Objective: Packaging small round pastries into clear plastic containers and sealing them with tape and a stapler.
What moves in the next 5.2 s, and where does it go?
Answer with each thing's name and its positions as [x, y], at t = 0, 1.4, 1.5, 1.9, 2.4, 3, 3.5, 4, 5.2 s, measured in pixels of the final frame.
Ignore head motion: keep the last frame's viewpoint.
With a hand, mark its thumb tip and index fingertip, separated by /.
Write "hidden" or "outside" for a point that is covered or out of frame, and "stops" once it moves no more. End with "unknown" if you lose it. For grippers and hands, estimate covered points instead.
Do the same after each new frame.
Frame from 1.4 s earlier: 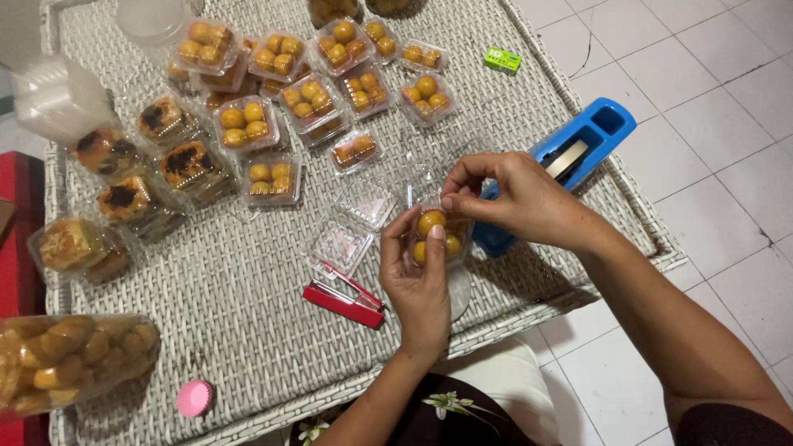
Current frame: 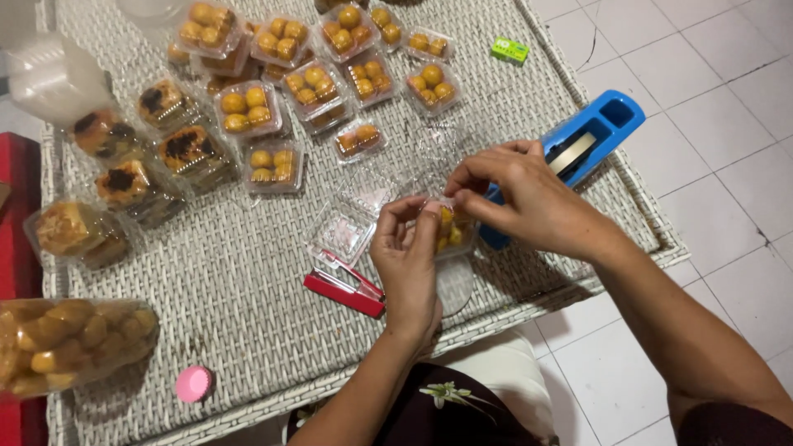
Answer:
clear plastic container with four round pastries: [441, 229] [455, 225] stops
right hand: [456, 202]/[453, 200] [482, 196]/[489, 195] [482, 197]/[489, 196] [488, 192]/[492, 191] [487, 195]/[495, 196] [487, 195]/[495, 199] [486, 200]/[492, 187] [480, 197]/[482, 176] [460, 198]/[461, 199]

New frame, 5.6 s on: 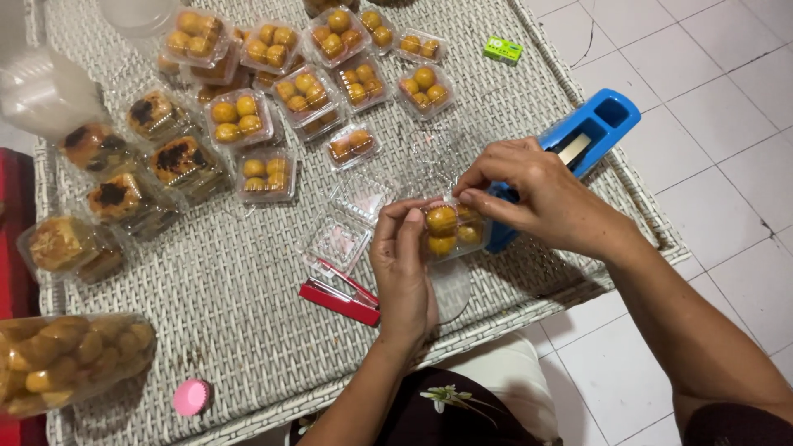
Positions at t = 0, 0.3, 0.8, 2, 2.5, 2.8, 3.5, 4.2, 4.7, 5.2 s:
clear plastic container with four round pastries: [454, 229] [456, 225] [469, 233] [469, 234] [444, 237] [417, 248] [416, 247] [425, 244] [433, 255] [435, 253]
left hand: [415, 210]/[424, 203] [423, 204]/[428, 204] [432, 219]/[426, 204] [491, 239]/[481, 202] [443, 239]/[430, 213] [417, 256]/[403, 233] [413, 253]/[398, 232] [416, 248]/[396, 223] [443, 246]/[428, 214] [418, 228]/[433, 212]
right hand: [463, 196]/[464, 199] [466, 191]/[468, 196] [469, 191]/[475, 196] [494, 188]/[505, 199] [448, 189]/[466, 205] [412, 203]/[441, 218] [431, 188]/[434, 205] [430, 208]/[430, 222] [436, 220]/[443, 231] [432, 225]/[441, 236]

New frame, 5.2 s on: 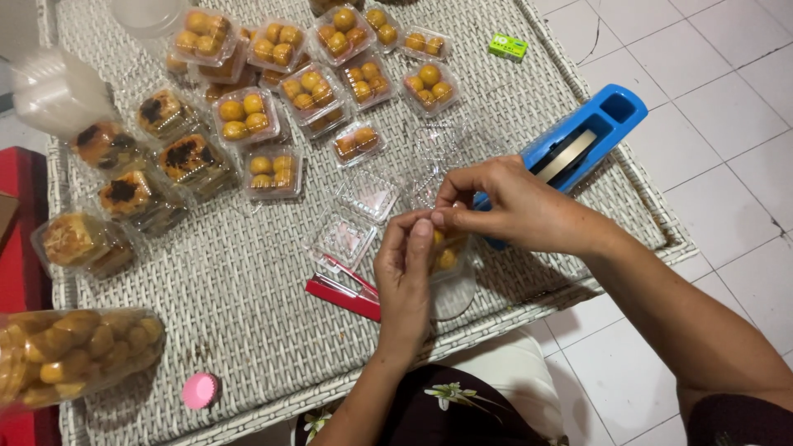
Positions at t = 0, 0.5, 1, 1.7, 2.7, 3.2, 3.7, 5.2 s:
left hand: [423, 222]/[438, 206] [431, 225]/[434, 208] [418, 224]/[428, 212] [413, 223]/[427, 217] [398, 225]/[418, 219] [395, 219]/[420, 217] [443, 230]/[424, 219] [443, 232]/[422, 220]
right hand: [437, 218]/[446, 230] [434, 219]/[443, 221] [463, 193]/[455, 187] [475, 199]/[473, 202] [463, 205]/[472, 207] [462, 201]/[473, 210] [461, 206]/[474, 217] [453, 203]/[464, 205]

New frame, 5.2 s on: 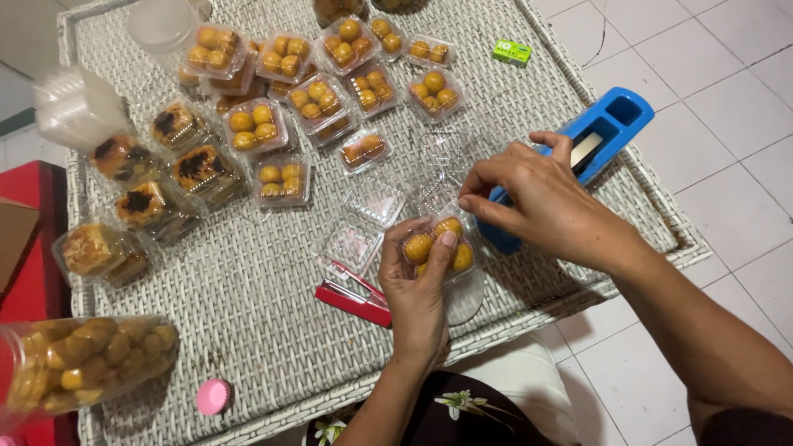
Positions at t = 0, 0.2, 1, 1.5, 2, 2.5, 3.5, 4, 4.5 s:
clear plastic container with four round pastries: [437, 248] [437, 248] [442, 253] [442, 253] [439, 259] [441, 264] [441, 261] [438, 252] [451, 242]
left hand: [449, 237]/[429, 225] [448, 235]/[428, 226] [416, 238]/[419, 225] [413, 237]/[418, 228] [399, 245]/[420, 229] [404, 241]/[410, 241] [410, 235]/[410, 239] [442, 250]/[420, 214] [445, 238]/[434, 216]
right hand: [459, 208]/[470, 210] [460, 208]/[472, 209] [456, 201]/[466, 208] [436, 231]/[434, 215] [426, 241]/[438, 234] [420, 240]/[428, 235] [427, 238]/[447, 237] [422, 246]/[438, 239] [494, 194]/[486, 200]

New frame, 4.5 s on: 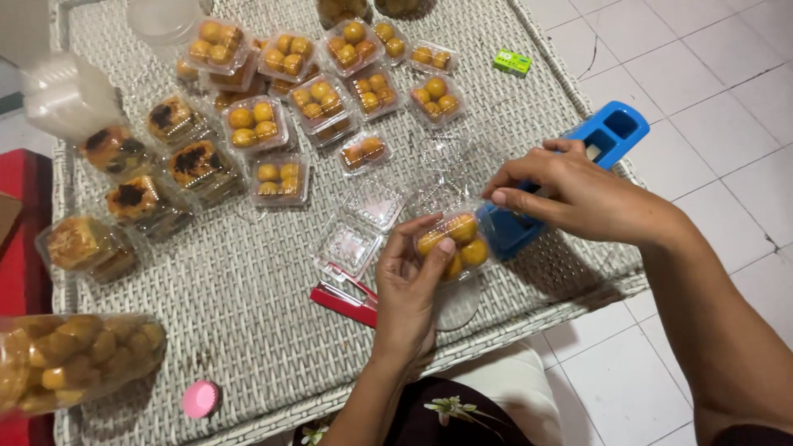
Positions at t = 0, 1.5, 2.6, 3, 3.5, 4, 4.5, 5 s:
clear plastic container with four round pastries: [452, 245] [457, 249] [437, 270] [431, 271] [431, 266] [428, 262] stops
left hand: [447, 241]/[436, 218] [458, 249]/[444, 227] [444, 277]/[416, 249] [444, 275]/[418, 255] [439, 272]/[416, 253] [407, 256]/[407, 241] [396, 254]/[404, 240] [393, 252]/[398, 238]
right hand: [497, 199]/[487, 205] [495, 199]/[505, 215] [423, 231]/[449, 245] [430, 228]/[455, 244] [431, 234]/[417, 242] [433, 221]/[423, 222] [435, 217]/[423, 207] [439, 225]/[430, 209]

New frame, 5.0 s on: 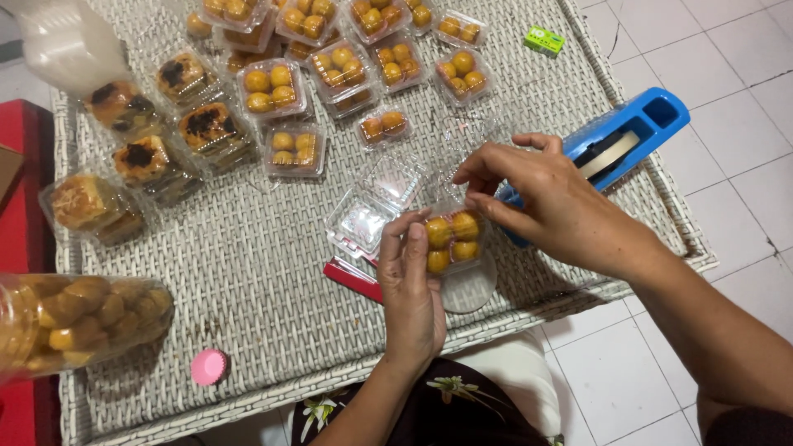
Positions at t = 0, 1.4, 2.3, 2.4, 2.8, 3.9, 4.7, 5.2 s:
left hand: [417, 232]/[422, 218] [437, 221]/[433, 224] [434, 219]/[431, 230] [434, 220]/[432, 230] [439, 215]/[444, 213] [440, 221]/[445, 223] [429, 219]/[441, 218] [440, 223]/[447, 231]
right hand: [470, 206]/[460, 189] [481, 209]/[475, 186] [487, 203]/[479, 198] [490, 204]/[482, 200] [486, 204]/[487, 204] [465, 226]/[466, 204] [458, 232]/[468, 229] [452, 226]/[469, 226]

